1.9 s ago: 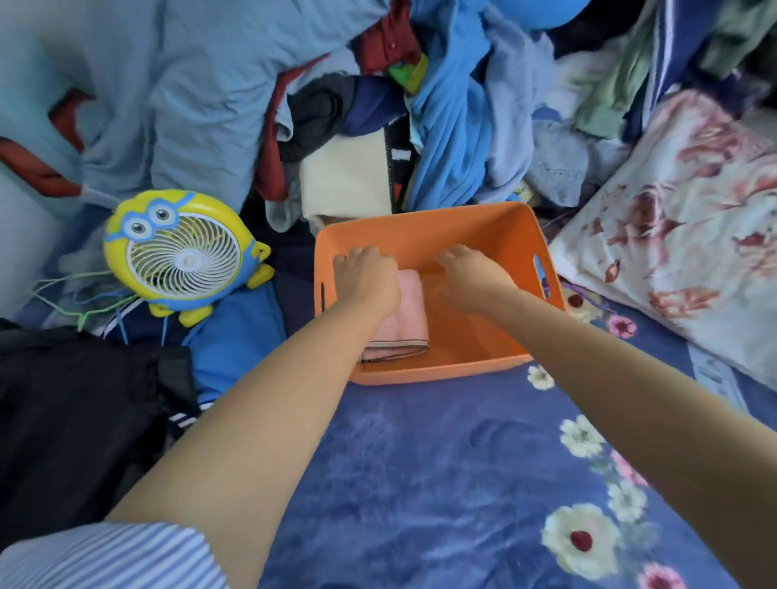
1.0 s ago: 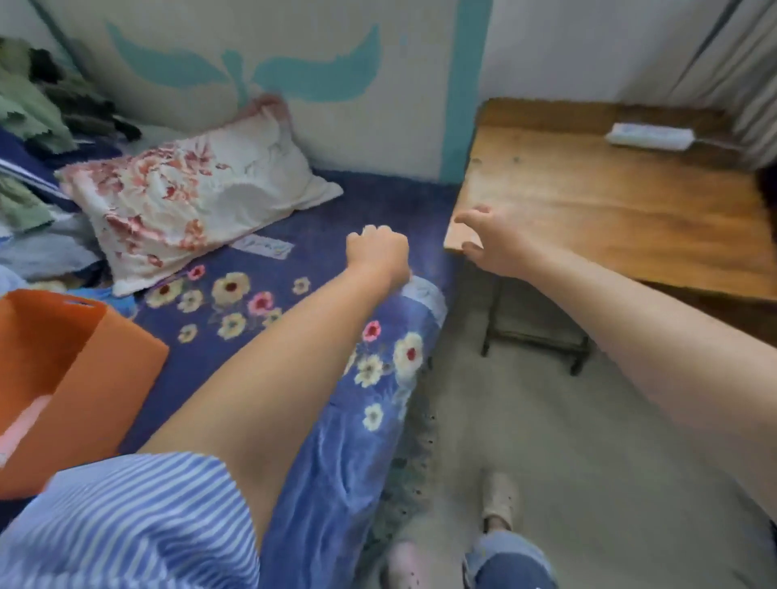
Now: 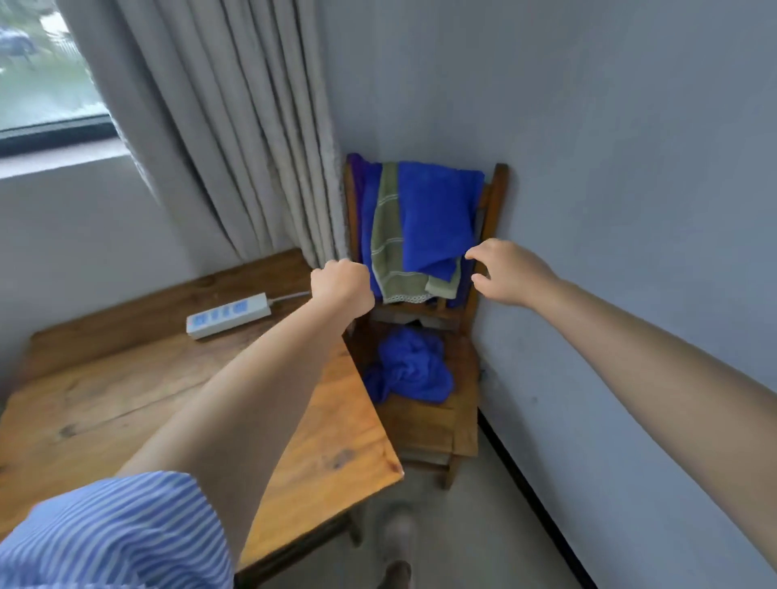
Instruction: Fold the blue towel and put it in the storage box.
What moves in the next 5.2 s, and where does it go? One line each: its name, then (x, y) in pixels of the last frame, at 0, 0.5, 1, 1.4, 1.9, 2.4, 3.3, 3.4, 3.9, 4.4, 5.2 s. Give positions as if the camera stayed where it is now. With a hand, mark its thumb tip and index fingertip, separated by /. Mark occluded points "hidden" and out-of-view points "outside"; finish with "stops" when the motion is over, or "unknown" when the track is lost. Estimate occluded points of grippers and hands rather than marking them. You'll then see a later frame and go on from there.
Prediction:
blue towel: (437, 216) (437, 216) (434, 207) (440, 197) (424, 115) (242, 93) outside outside (107, 445) (136, 445) (135, 458)
left hand: (357, 286)/(355, 286) (402, 178)/(396, 183) (403, 170)/(395, 176) (409, 148)/(409, 152) (374, 62)/(380, 66) outside/(68, 1) outside outside outside (86, 435)/(73, 443) outside
right hand: (476, 271)/(466, 253) (482, 178)/(483, 181) (468, 170)/(473, 175) (480, 154)/(485, 159) (459, 49)/(457, 60) outside outside outside (109, 469)/(118, 464) (134, 427)/(147, 426) (191, 435)/(204, 427)

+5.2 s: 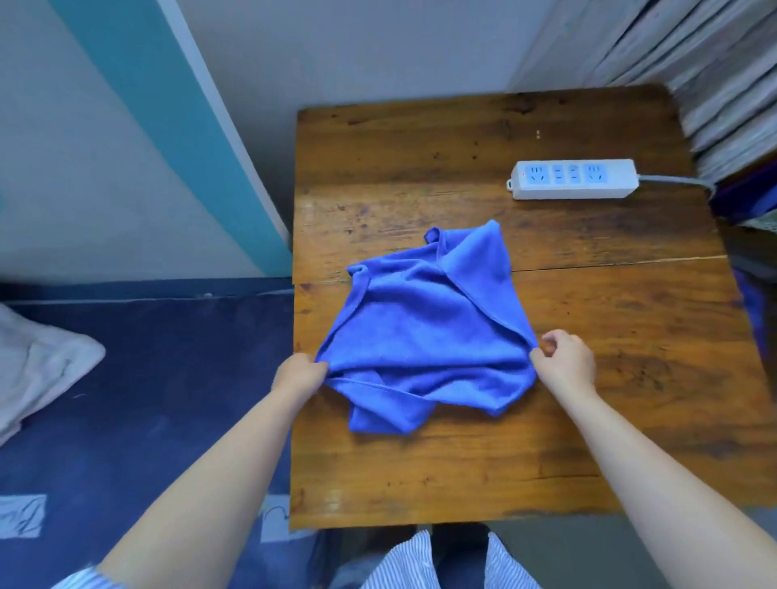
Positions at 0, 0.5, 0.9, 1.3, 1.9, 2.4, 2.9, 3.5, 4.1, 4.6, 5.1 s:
blue towel: (427, 330) (431, 333) (419, 229) outside (425, 310) (426, 355) (433, 366) (432, 362) (412, 350) stops
left hand: (318, 369)/(322, 382) (337, 310)/(341, 324) (298, 98)/(309, 87) outside (314, 391)/(314, 408) (322, 459)/(312, 465) (354, 279)/(357, 269) (343, 261)/(347, 263) (284, 258)/(286, 255) (292, 241)/(294, 244) (281, 235)/(287, 231)
right hand: (537, 353)/(541, 343) (519, 315)/(517, 326) (583, 78)/(596, 81) outside (567, 360)/(580, 394) (562, 427)/(569, 419) (548, 270)/(537, 262) (547, 254)/(544, 260) (470, 207)/(462, 209) (471, 202)/(469, 208) (500, 195)/(499, 194)

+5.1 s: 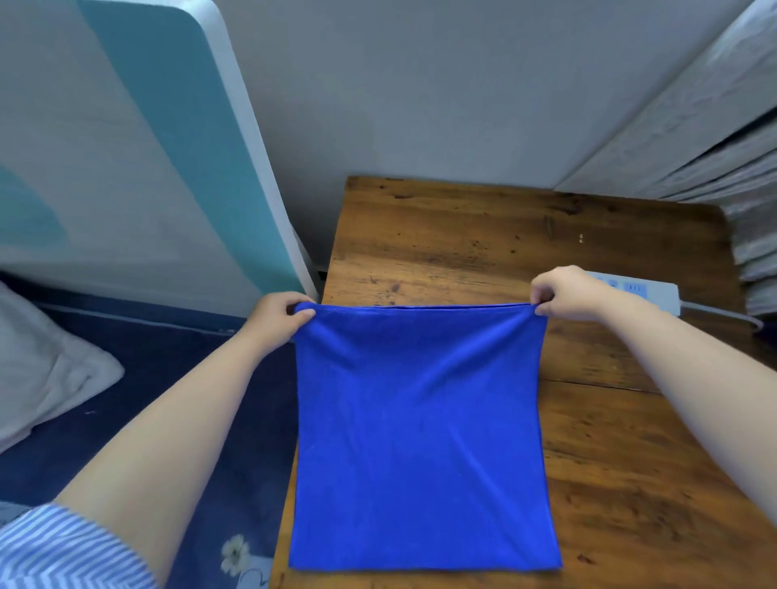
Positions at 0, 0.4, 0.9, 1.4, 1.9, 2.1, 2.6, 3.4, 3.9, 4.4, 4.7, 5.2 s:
blue towel: (421, 435) (441, 438) (575, 236) (501, 351) (492, 266) (469, 268) (424, 411) (422, 441) (422, 441) (427, 425) (426, 434) (423, 465)
left hand: (310, 311)/(317, 306) (317, 339)/(313, 329) (244, 82)/(236, 71) (213, 104)/(234, 94) (212, 124)/(233, 107) (218, 247)/(220, 249) (270, 519)/(266, 533) (313, 426)/(313, 427) (338, 313)/(345, 302) (347, 286)/(342, 292) (330, 306)/(336, 303) (274, 447)/(293, 443)
right hand: (535, 310)/(534, 310) (621, 343)/(610, 337) outside outside outside outside (539, 573)/(531, 550) (524, 457)/(528, 458) (536, 332)/(532, 312) (543, 316)/(535, 318) (557, 332)/(545, 330) (584, 482)/(572, 476)

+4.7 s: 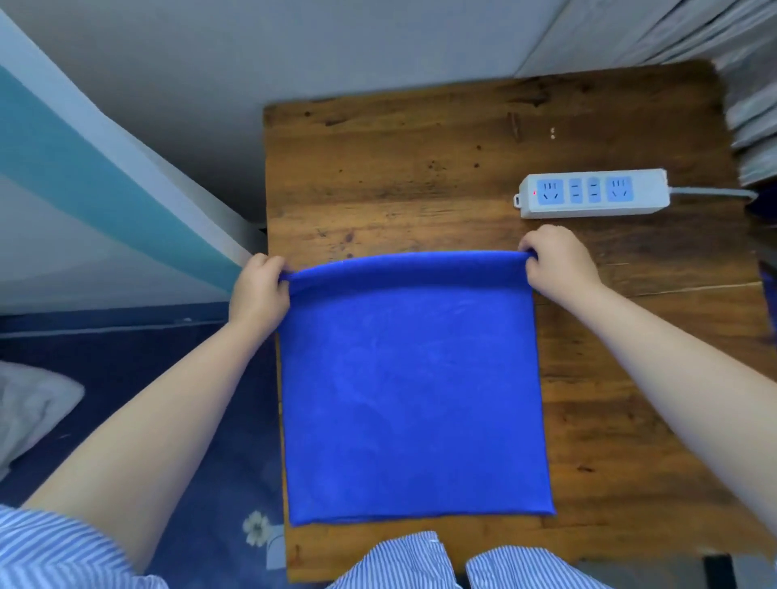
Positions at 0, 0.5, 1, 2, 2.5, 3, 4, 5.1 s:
blue towel: (413, 386) (414, 419) (416, 438) (418, 445) (415, 438) (415, 438) (406, 430) (377, 447)
left hand: (276, 277)/(283, 271) (251, 443)/(269, 436) (270, 520)/(278, 511) (315, 492)/(324, 473) (393, 414)/(379, 376) (304, 397)/(264, 369) (427, 458)/(409, 412) (264, 503)/(261, 473)
right hand: (535, 253)/(521, 252) (579, 407)/(565, 404) (579, 513)/(572, 518) (518, 495)/(509, 474) (424, 422)/(421, 381) (514, 390)/(535, 356) (528, 469)/(550, 452) (344, 506)/(341, 465)

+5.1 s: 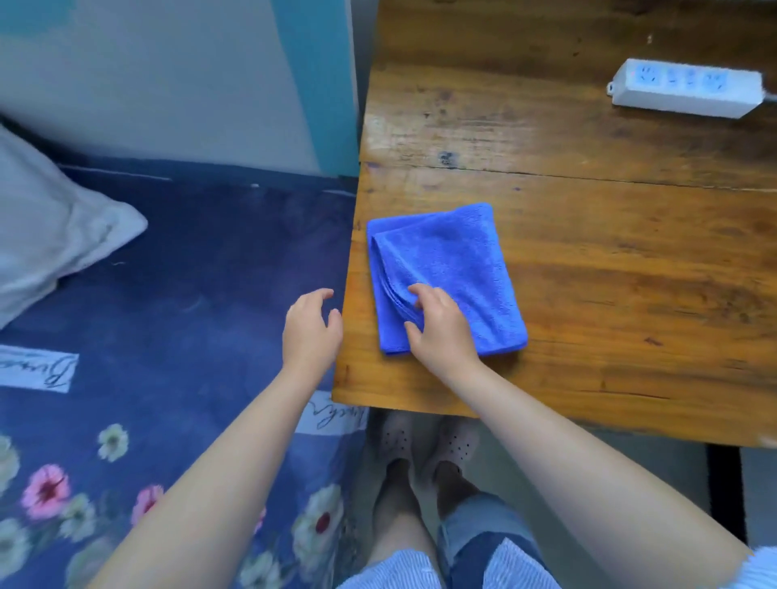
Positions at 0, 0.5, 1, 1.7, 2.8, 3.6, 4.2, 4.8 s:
blue towel: (447, 279) (444, 279) (436, 276) (438, 279) (437, 275) (440, 277) outside outside
left hand: (330, 306)/(328, 287) (398, 259)/(386, 273) (386, 242)/(392, 244) (424, 288)/(406, 246) (429, 305)/(421, 287) (423, 396)/(413, 362) outside outside
right hand: (411, 318)/(412, 283) (431, 345)/(434, 318) (465, 323)/(464, 284) (460, 224)/(465, 189) (475, 305)/(475, 291) (489, 315)/(468, 302) (93, 551)/(51, 524) outside

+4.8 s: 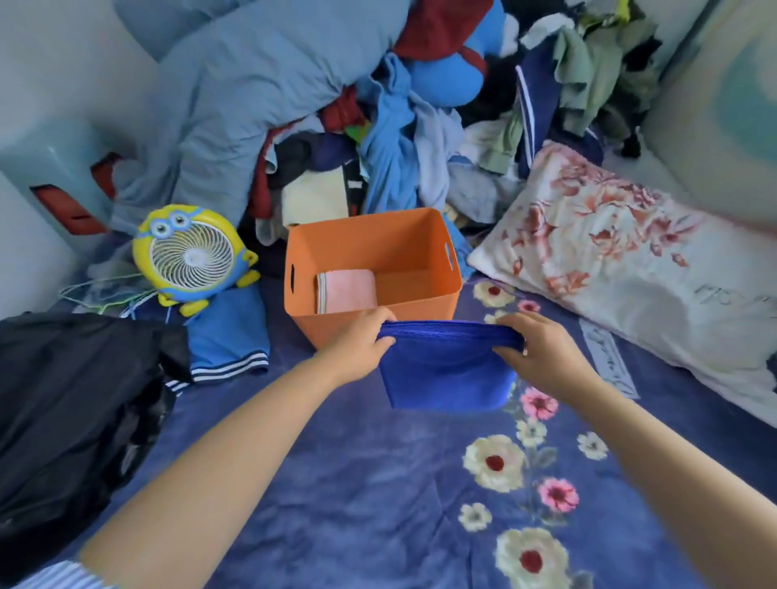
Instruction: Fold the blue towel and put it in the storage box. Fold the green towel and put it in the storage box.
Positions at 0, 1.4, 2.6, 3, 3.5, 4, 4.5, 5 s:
blue towel: (447, 364) (400, 281) (408, 285) (408, 285) (408, 285) (408, 285) hidden hidden
left hand: (389, 330)/(395, 320) (376, 270)/(371, 270) (378, 291)/(372, 277) (380, 248)/(378, 250) (460, 238)/(460, 232) unknown
right hand: (498, 346)/(492, 327) (422, 260)/(422, 259) (404, 289)/(406, 271) (422, 243)/(420, 235) (575, 228)/(570, 193) unknown

